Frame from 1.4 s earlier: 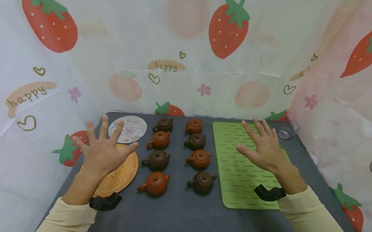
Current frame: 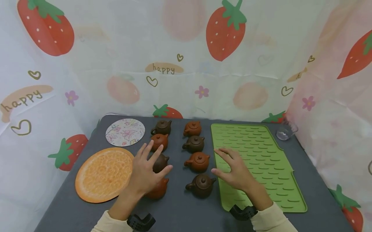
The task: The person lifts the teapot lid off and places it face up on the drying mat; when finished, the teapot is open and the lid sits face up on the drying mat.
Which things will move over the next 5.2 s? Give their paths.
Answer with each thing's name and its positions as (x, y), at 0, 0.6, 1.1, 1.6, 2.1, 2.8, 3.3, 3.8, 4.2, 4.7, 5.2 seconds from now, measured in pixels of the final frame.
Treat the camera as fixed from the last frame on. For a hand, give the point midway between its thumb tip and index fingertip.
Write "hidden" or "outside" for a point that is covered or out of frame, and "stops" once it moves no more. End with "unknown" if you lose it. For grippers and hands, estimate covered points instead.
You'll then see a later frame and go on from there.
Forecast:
dark brown teapot lid: (202, 182) (202, 182) (202, 182) (202, 181) (201, 181) (202, 178) (206, 177) (214, 173) (220, 172) (235, 170) (253, 174)
left hand: (167, 153) (182, 165) (191, 177) stops
right hand: (209, 157) (201, 166) (197, 174) (197, 177) (197, 176) (202, 172) (207, 172) (213, 166) (218, 168) (230, 166) (246, 168)

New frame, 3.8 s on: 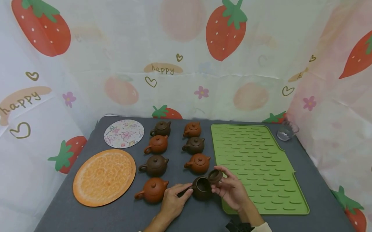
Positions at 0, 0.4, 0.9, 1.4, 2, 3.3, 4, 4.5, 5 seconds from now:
dark brown teapot lid: (215, 176) (221, 175) (237, 173) (255, 176) (276, 189) (280, 196) stops
left hand: (191, 182) (191, 182) (191, 182) (191, 182) (190, 182) (191, 182) (184, 173) (157, 161) (132, 160)
right hand: (213, 168) (219, 170) (231, 168) (247, 170) (266, 181) (269, 186) (268, 167) (250, 160) (223, 159)

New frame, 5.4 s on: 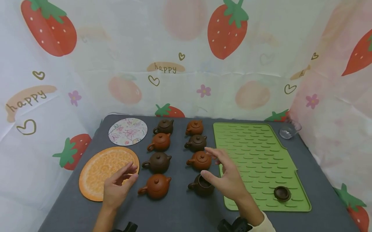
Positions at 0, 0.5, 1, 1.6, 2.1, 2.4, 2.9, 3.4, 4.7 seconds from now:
red clay teapot lid: (157, 182) (157, 182) (157, 182) (157, 182) (157, 182) (157, 182) (156, 179) (159, 175) (184, 167)
left hand: (136, 166) (143, 175) (147, 180) stops
right hand: (200, 157) (178, 162) (165, 166) (157, 172) (155, 175) (155, 176) (160, 174) (161, 166) (181, 163)

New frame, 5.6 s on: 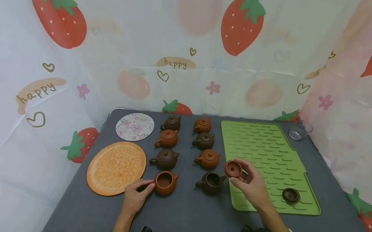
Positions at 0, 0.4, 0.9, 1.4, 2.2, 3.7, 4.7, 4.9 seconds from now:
red clay teapot lid: (233, 169) (243, 175) (256, 184) (258, 192) (256, 193) stops
left hand: (155, 177) (155, 177) (155, 177) (155, 177) (155, 177) (173, 150) (197, 148) (198, 151)
right hand: (227, 165) (236, 170) (247, 176) (250, 185) (247, 186) (248, 154) (206, 146) (205, 148)

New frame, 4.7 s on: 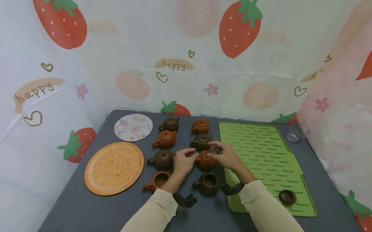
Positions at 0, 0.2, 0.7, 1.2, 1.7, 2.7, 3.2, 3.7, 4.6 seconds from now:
small red clay teapot lid: (206, 156) (206, 156) (206, 156) (207, 154) (210, 151) (224, 146) (236, 146) (255, 150) (273, 164)
right hand: (204, 147) (203, 149) (203, 153) (205, 151) (209, 149) (218, 142) (229, 144) (247, 148) (263, 158)

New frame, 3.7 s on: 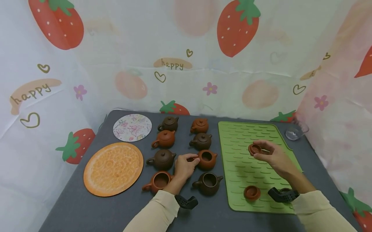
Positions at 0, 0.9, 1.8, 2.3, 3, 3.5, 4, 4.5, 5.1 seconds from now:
small red clay teapot lid: (255, 150) (273, 162) (278, 172) stops
left hand: (196, 154) (196, 153) (196, 154) (196, 154) (185, 139) (162, 141) (150, 148) (151, 150) (152, 154)
right hand: (246, 147) (262, 157) (267, 169) (266, 165) (269, 152) (264, 146) (252, 145) (236, 144) (215, 141)

